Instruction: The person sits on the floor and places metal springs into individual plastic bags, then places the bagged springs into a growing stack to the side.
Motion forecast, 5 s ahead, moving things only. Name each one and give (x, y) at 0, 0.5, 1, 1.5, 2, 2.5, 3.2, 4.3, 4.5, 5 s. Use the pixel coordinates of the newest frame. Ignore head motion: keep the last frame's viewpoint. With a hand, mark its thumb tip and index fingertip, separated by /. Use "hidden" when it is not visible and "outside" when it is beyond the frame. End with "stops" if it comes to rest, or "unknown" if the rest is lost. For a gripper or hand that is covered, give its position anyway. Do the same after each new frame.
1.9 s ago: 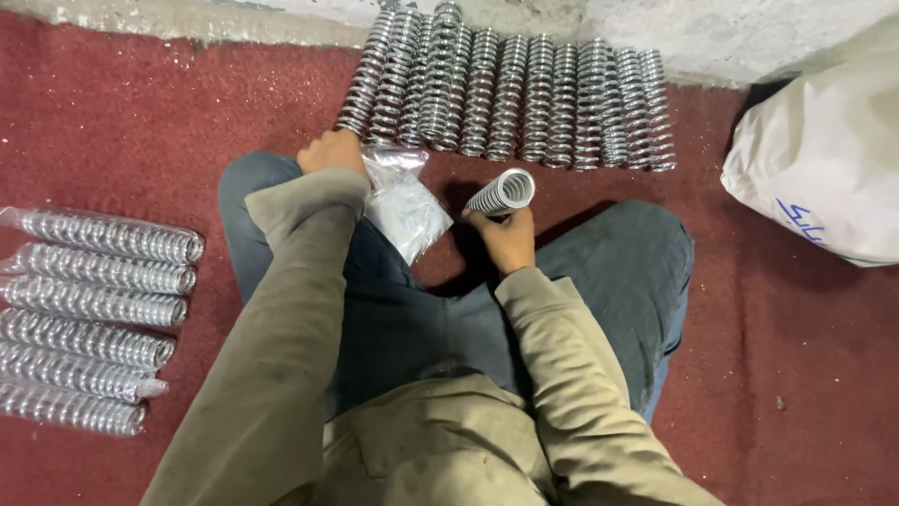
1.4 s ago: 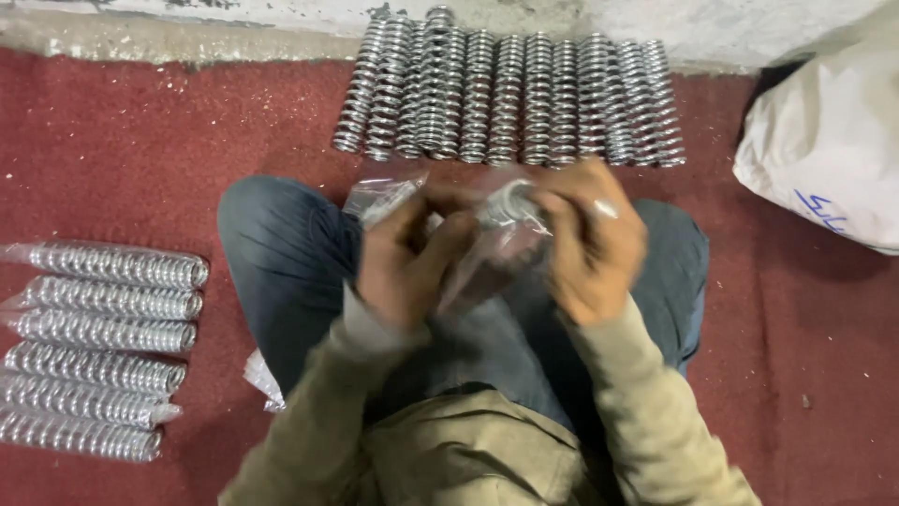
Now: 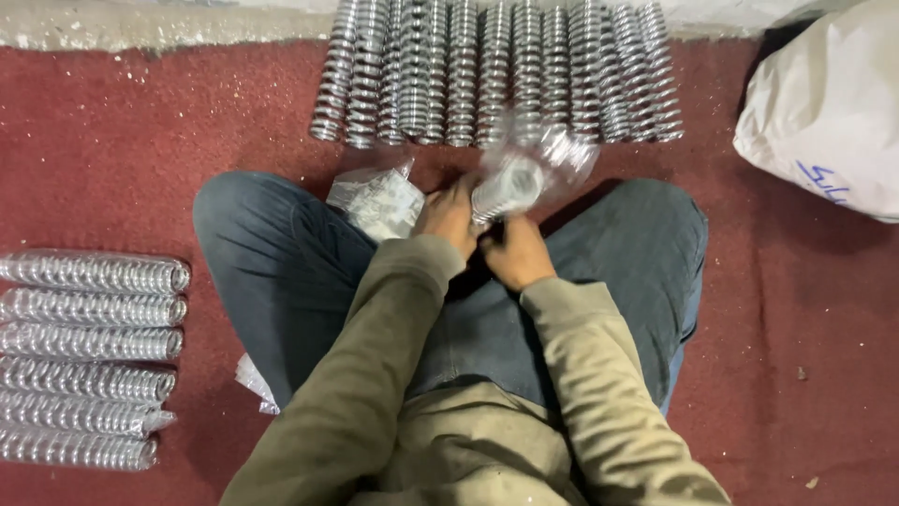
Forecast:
chrome coil spring: (506, 193) (502, 272) (437, 259) (89, 247) stops
clear plastic bag: (527, 171) (502, 274) (436, 260) (80, 245) (88, 248) stops
chrome coil spring: (416, 65) (416, 65) (416, 65) (416, 65) (429, 68) (497, 207) (500, 205) (494, 185) (498, 197) (468, 223)
clear plastic bag: hidden hidden hidden hidden (367, 180) (370, 168) (504, 364) (457, 187) (495, 196) (469, 213)
left hand: (485, 227)/(476, 176) (534, 265)/(544, 221) (466, 241)/(460, 246) (198, 274)/(159, 243) (260, 168)/(239, 167) (340, 161)/(336, 153) (507, 282)/(520, 266) (423, 189)/(414, 184) (465, 220)/(455, 178) (493, 298)/(447, 225)
right hand: (488, 240)/(491, 204) (499, 294)/(486, 293) (492, 286)/(494, 229) (452, 284)/(448, 250) (425, 94)/(441, 87) (449, 218)/(469, 192) (530, 278)/(542, 275) (494, 199)/(501, 190) (523, 204)/(523, 174) (483, 298)/(476, 233)

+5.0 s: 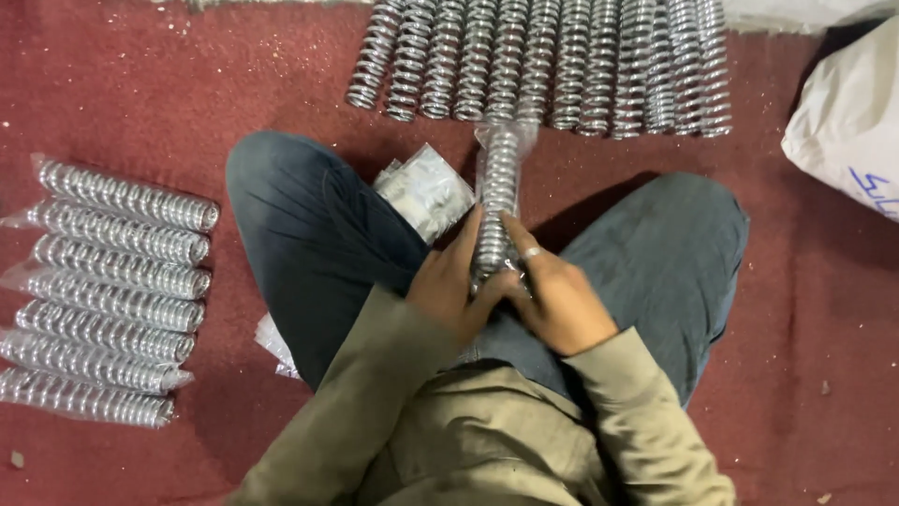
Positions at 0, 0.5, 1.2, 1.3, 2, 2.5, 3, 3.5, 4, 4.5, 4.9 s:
chrome coil spring: (497, 204) (502, 262) (122, 168) (133, 177) stops
clear plastic bag: (500, 194) (497, 259) (114, 165) (124, 175) stops
chrome coil spring: (631, 66) (631, 66) (631, 66) (631, 66) (605, 122) (522, 192) (524, 199) (524, 199) (524, 199) (512, 207) (509, 203)
clear plastic bag: hidden hidden hidden hidden hidden (409, 160) (433, 132) (531, 343) (545, 280) (499, 269) (550, 196)
left hand: (517, 283)/(474, 206) (550, 269)/(562, 262) (225, 201)/(180, 163) (240, 211)/(205, 192) (384, 156)/(347, 138) (384, 158)/(385, 160) (400, 130)/(413, 120) (519, 276)/(529, 265) (486, 182)/(483, 170) (479, 203)/(474, 189) (480, 205)/(482, 183)
right hand: (506, 282)/(504, 215) (550, 263)/(551, 221) (576, 225)/(582, 202) (601, 184)/(606, 164) (681, 52)/(674, 58) (545, 180)/(542, 164) (523, 205)/(556, 152) (542, 257)/(551, 258) (558, 168)/(554, 177) (523, 182)/(522, 188) (521, 210)/(525, 206)

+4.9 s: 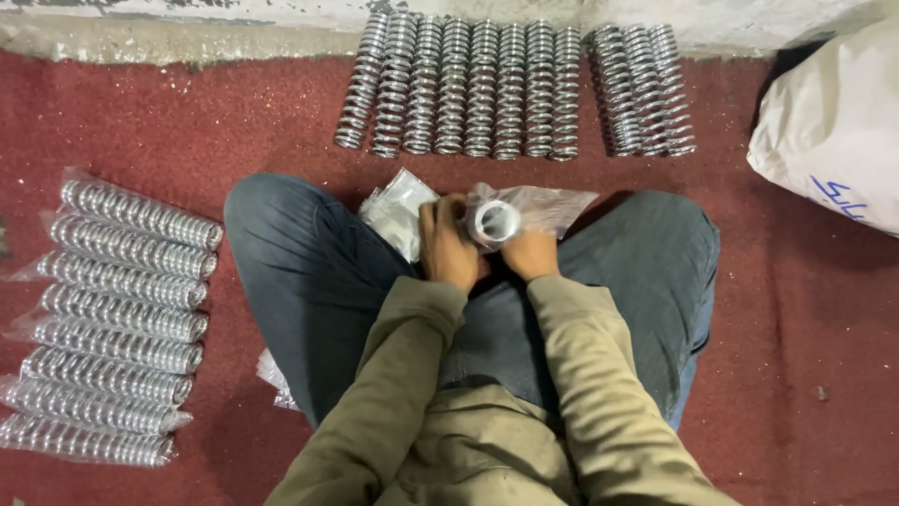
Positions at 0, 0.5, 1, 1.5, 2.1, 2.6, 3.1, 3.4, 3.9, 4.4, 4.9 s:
chrome coil spring: (493, 221) (452, 214) (507, 272) (202, 144) (135, 193) stops
clear plastic bag: (531, 212) (448, 205) (503, 271) (202, 144) (129, 192) stops
chrome coil spring: (566, 93) (566, 93) (566, 93) (566, 93) (558, 89) (488, 207) (486, 203) (486, 203) (486, 203) (489, 215) (426, 249)
clear plastic bag: hidden hidden hidden hidden hidden (389, 182) (479, 295) (508, 345) (511, 269) (533, 159) (470, 257)
left hand: (465, 224)/(466, 203) (481, 259)/(437, 225) (520, 266)/(518, 268) (241, 113)/(231, 121) (209, 161)/(177, 152) (371, 177)/(373, 183) (416, 233)/(443, 230) (520, 312)/(523, 297) (463, 184)/(464, 199) (482, 244)/(478, 195) (503, 331)/(466, 255)
right hand: (506, 227)/(510, 223) (483, 297)/(475, 221) (521, 266)/(534, 231) (528, 258)/(532, 227) (575, 146)/(562, 109) (514, 187)/(511, 173) (540, 217)/(525, 237) (562, 255)/(557, 271) (506, 198)/(505, 179) (511, 241)/(505, 208) (486, 271)/(474, 265)

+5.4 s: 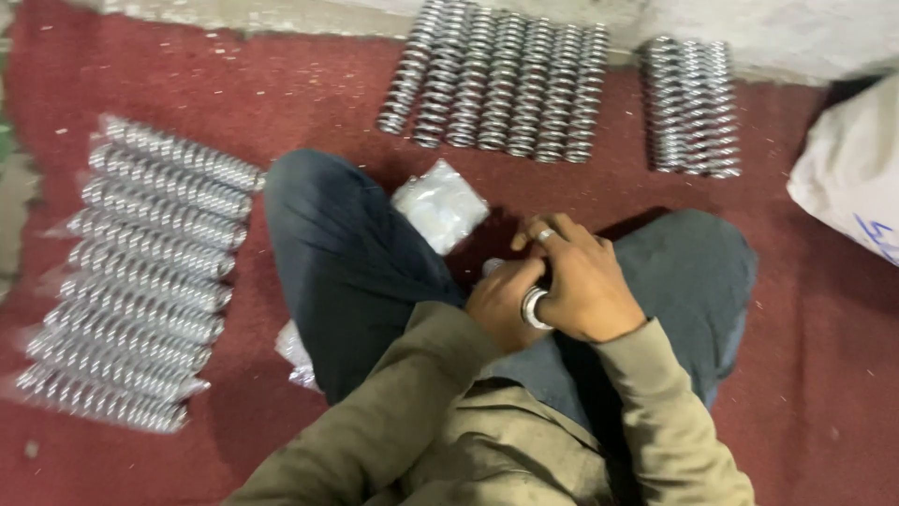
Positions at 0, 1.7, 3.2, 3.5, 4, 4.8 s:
chrome coil spring: (586, 93) (586, 93) (586, 93) (586, 93) (586, 93) (535, 184)
clear plastic bag: hidden hidden (543, 326) (548, 342) (540, 250) (550, 161)
right hand: (548, 290)/(519, 247) (574, 163)/(594, 145) (611, 262)/(594, 271) (606, 275)/(608, 288) (566, 177)/(564, 174) (499, 274)/(550, 200)

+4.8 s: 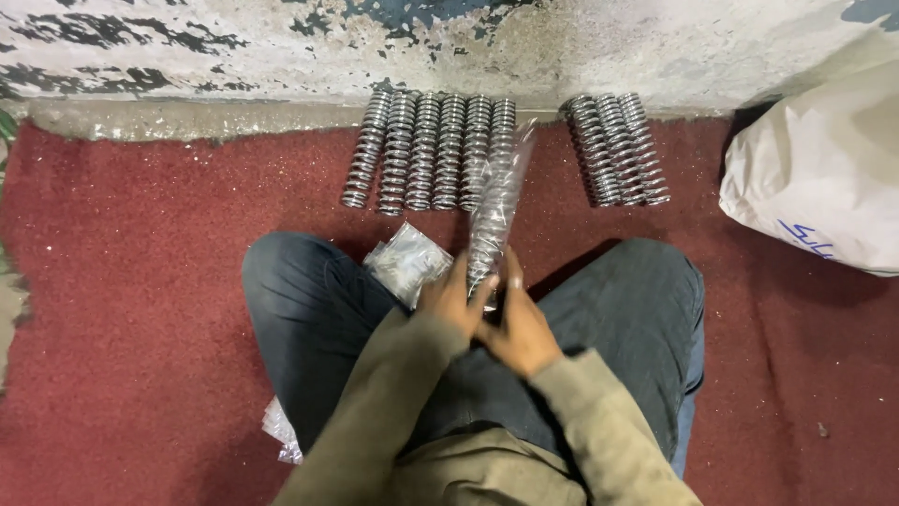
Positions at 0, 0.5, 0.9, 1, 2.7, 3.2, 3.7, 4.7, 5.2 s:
chrome coil spring: (489, 232) (491, 273) (480, 286) (473, 291) (75, 471) outside hidden hidden hidden
clear plastic bag: (496, 211) (503, 260) (495, 284) (484, 291) (103, 455) outside hidden hidden hidden
chrome coil spring: (367, 149) (367, 149) (367, 149) (367, 149) (367, 149) (367, 149) (367, 149) (381, 121) (375, 140)
chrome coil spring: (396, 153) (396, 153) (396, 153) (396, 153) (396, 153) (396, 153) (396, 153) (405, 131) (402, 144)
chrome coil spring: (594, 150) (594, 150) (594, 150) (594, 150) (594, 150) (594, 150) (594, 150) (532, 143) (528, 140)
chrome coil spring: (621, 149) (621, 149) (621, 149) (621, 149) (621, 149) (621, 149) (621, 149) (556, 127) (553, 138)
chrome coil spring: (645, 149) (645, 149) (645, 149) (645, 149) (645, 149) (645, 149) (645, 149) (587, 131) (585, 161)
left hand: (497, 282)/(468, 247) (499, 272)/(496, 248) (485, 300)/(497, 273) (483, 308)/(488, 270) (188, 475)/(168, 460) outside (168, 490)/(105, 492) (414, 152)/(368, 124) (362, 207)/(373, 194)
right hand: (467, 318)/(502, 245) (489, 296)/(488, 296) (495, 320)/(503, 294) (488, 310)/(500, 302) unknown

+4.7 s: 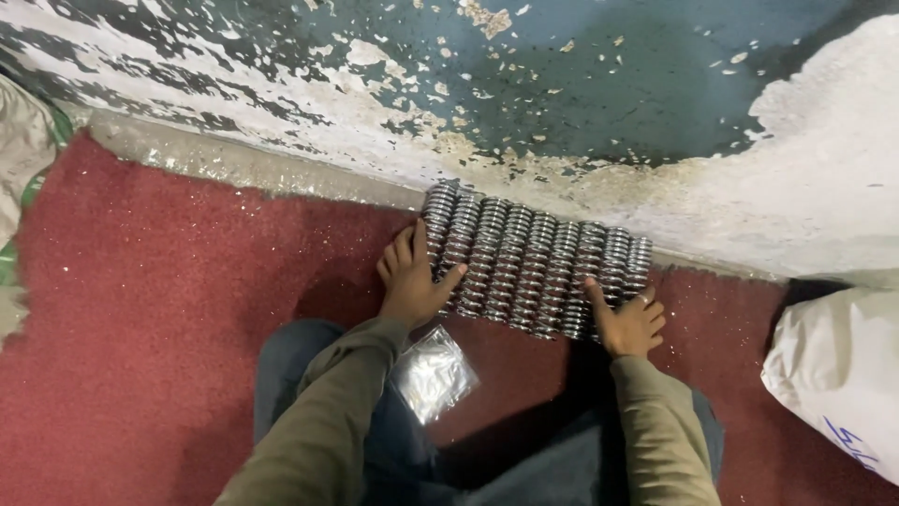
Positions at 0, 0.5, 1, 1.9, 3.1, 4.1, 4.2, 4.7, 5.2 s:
chrome coil spring: (435, 225) (425, 244) (426, 249) (425, 277) (425, 277) (424, 242) (423, 240) (421, 254) (421, 254)
chrome coil spring: (458, 242) (452, 254) (454, 257) (455, 286) (455, 286) (451, 247) (451, 245) (448, 259) (448, 259)
chrome coil spring: (532, 271) (532, 272) (530, 273) (476, 455) (559, 366) (528, 268) (529, 269) (526, 277) (526, 277)
chrome coil spring: (558, 278) (556, 280) (557, 279) (508, 459) (588, 369) (561, 295) stops
chrome coil spring: (583, 277) (583, 284) (593, 292) (732, 495) (732, 495) (732, 495) (732, 495) (621, 314) (579, 281)
chrome coil spring: (611, 267) (611, 290) (613, 292) (633, 320) (633, 320) (633, 320) (633, 320) (637, 285) (611, 287)
chrome coil spring: (638, 270) (628, 297) (628, 297) (628, 297) (628, 297) (628, 297) (628, 297) (638, 293) (636, 275)
left hand: (462, 266)/(420, 222) (394, 312)/(409, 298) (405, 307)/(419, 294) (555, 448)/(570, 414) (503, 376)/(508, 332) (437, 341)/(456, 285) (434, 338)/(451, 283) (399, 334)/(384, 313) (354, 333)/(332, 322)
right hand: (586, 280)/(652, 292) (608, 357)/(553, 341) (603, 350)/(560, 330) (491, 429)/(538, 436) (550, 412)/(606, 348) (448, 354)/(471, 301) (454, 353)/(483, 298) (555, 307)/(608, 282) (625, 285)/(658, 288)

